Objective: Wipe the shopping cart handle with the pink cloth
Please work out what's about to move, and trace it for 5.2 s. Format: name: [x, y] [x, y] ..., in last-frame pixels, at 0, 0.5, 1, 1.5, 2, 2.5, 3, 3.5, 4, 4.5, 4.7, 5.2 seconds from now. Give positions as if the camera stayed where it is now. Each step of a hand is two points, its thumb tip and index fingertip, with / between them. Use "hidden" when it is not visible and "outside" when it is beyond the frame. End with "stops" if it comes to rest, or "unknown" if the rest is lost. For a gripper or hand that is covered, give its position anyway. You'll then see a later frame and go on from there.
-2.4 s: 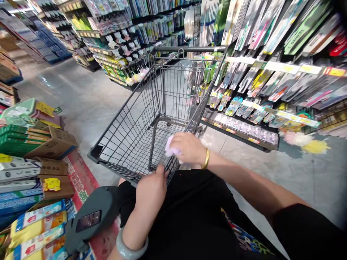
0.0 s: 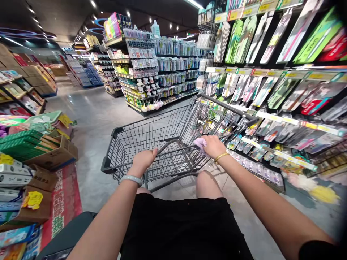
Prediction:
dark gray wire shopping cart: [171, 144] [164, 147] [165, 147] [166, 147] [166, 148] [167, 151] [167, 156] [172, 163] [181, 166] [186, 163] [182, 161] [182, 164]
pink cloth: [200, 143] [209, 146] [208, 152] [209, 153] [228, 155] [233, 128] [215, 140] [234, 151] [251, 171] [252, 173] [258, 188] [247, 167]
left hand: [157, 148]/[153, 161] [152, 149]/[148, 159] [191, 141]/[185, 149] [186, 143]/[178, 153] [182, 148]/[174, 155] [211, 152]/[200, 160] [203, 162]/[193, 171] [195, 175]/[186, 184] [233, 187]/[233, 191] [233, 187]/[236, 196] [230, 187]/[235, 197] [225, 189]/[231, 200]
right hand: [202, 145]/[201, 140] [214, 148]/[211, 143] [214, 155]/[208, 149] [220, 156]/[215, 153] [240, 159]/[229, 152] [242, 131]/[236, 130] [220, 138]/[215, 138] [244, 153]/[236, 155] [254, 169]/[245, 167] [262, 165]/[251, 167] [271, 187]/[259, 184] unknown

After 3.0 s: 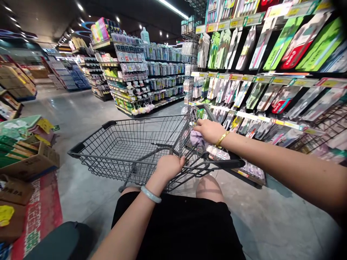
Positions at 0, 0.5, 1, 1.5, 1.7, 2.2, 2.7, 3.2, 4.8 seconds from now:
dark gray wire shopping cart: [152, 153] [154, 158] [160, 158] [163, 155] [161, 154] [161, 157] [166, 150] [168, 150] [158, 161]
pink cloth: [196, 136] [208, 143] [221, 160] [220, 160] [223, 171] [217, 155] [213, 145] [209, 132] [188, 142]
left hand: [185, 157]/[177, 167] [176, 168]/[169, 178] [202, 172]/[206, 177] [202, 171]/[208, 181] [200, 172]/[207, 182] [196, 174]/[203, 185] [197, 171]/[202, 181] [198, 169]/[203, 180] [192, 178]/[201, 189]
right hand: [200, 134]/[196, 135] [215, 144]/[210, 147] [223, 157]/[217, 156] [227, 152]/[221, 155] [232, 169]/[224, 168] unknown

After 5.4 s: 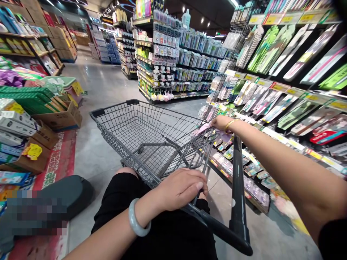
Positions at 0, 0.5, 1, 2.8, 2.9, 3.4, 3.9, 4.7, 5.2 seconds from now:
dark gray wire shopping cart: [163, 152] [167, 151] [175, 146] [158, 144] [158, 144] [159, 144] [156, 146] [163, 151] [168, 152]
pink cloth: [206, 129] [226, 149] [221, 162] hidden [175, 135] [177, 129] [165, 145] [183, 126] [197, 118]
left hand: [205, 185]/[210, 198] [234, 181]/[210, 128] [212, 165]/[225, 153] [174, 106]/[171, 116] [174, 106]/[171, 116] [174, 105]/[170, 115] [171, 106]/[169, 115] [184, 108]/[177, 119] [189, 111]/[193, 121]
right hand: [216, 127]/[212, 127] [217, 131]/[214, 131] [230, 139]/[220, 131] unknown

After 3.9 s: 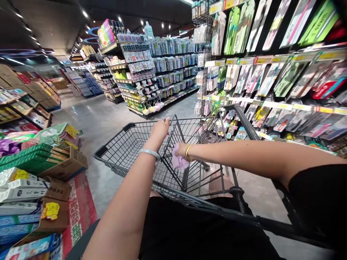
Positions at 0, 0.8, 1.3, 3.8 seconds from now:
dark gray wire shopping cart: [171, 162] [179, 166] [186, 166] [186, 163]
pink cloth: [179, 158] [190, 134] [200, 121] [201, 149]
left hand: [170, 118]/[170, 128] [183, 117]/[181, 128] [190, 118]/[197, 125] [211, 149]/[210, 145]
right hand: [174, 157]/[174, 150] [189, 126]/[190, 120] [201, 112]/[199, 111] [214, 129]/[210, 130]

